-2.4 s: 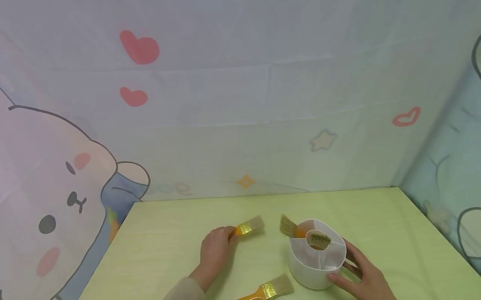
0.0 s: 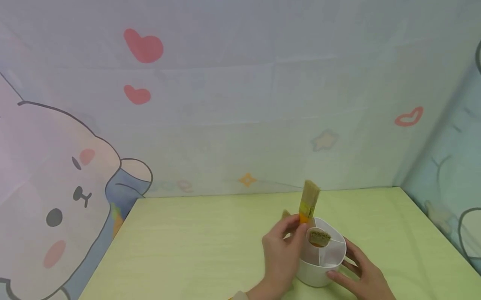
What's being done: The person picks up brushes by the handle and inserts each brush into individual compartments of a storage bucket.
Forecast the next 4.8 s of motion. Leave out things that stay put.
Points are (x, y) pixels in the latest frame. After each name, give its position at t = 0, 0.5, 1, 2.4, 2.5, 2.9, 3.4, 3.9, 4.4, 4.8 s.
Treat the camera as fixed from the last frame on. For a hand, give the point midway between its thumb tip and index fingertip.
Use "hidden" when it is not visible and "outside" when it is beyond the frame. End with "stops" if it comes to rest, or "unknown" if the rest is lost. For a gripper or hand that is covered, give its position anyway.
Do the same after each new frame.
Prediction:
paintbrush with orange handle: (304, 217) (311, 225) (307, 232) (299, 236) stops
left hand: (300, 216) (304, 220) (300, 229) (274, 235) (273, 235) (267, 237) (266, 240) (264, 242) (261, 245) (259, 247)
right hand: (326, 245) (326, 245) (326, 245) (325, 243) (325, 242) (326, 247) (329, 254) (333, 248) (330, 237) (324, 240)

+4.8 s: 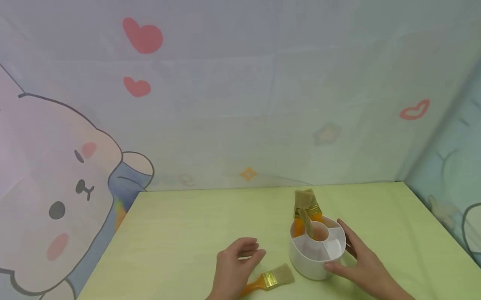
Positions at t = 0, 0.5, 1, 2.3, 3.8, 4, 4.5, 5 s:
paintbrush with orange handle: (262, 282) (262, 282) (262, 282) (262, 282) (257, 276) (257, 276) (262, 271) (268, 260)
left hand: (259, 241) (260, 243) (255, 262) (252, 270) (255, 272) (258, 276) (260, 268) (266, 258)

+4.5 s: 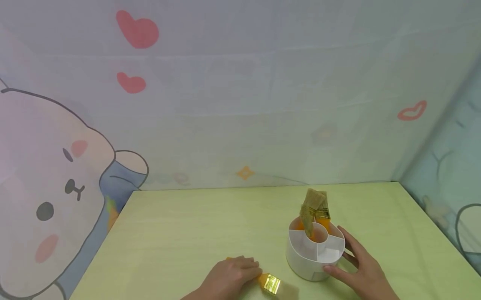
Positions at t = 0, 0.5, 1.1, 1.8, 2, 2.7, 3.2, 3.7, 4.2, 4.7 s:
paintbrush with orange handle: (262, 279) (269, 267) (279, 244) (300, 221) (302, 220) (305, 223) (309, 235) (311, 241) (307, 243) (305, 245)
left hand: (257, 269) (263, 260) (275, 241) (295, 220) (297, 219) (300, 220) (302, 234) (303, 238) (301, 238) (285, 234)

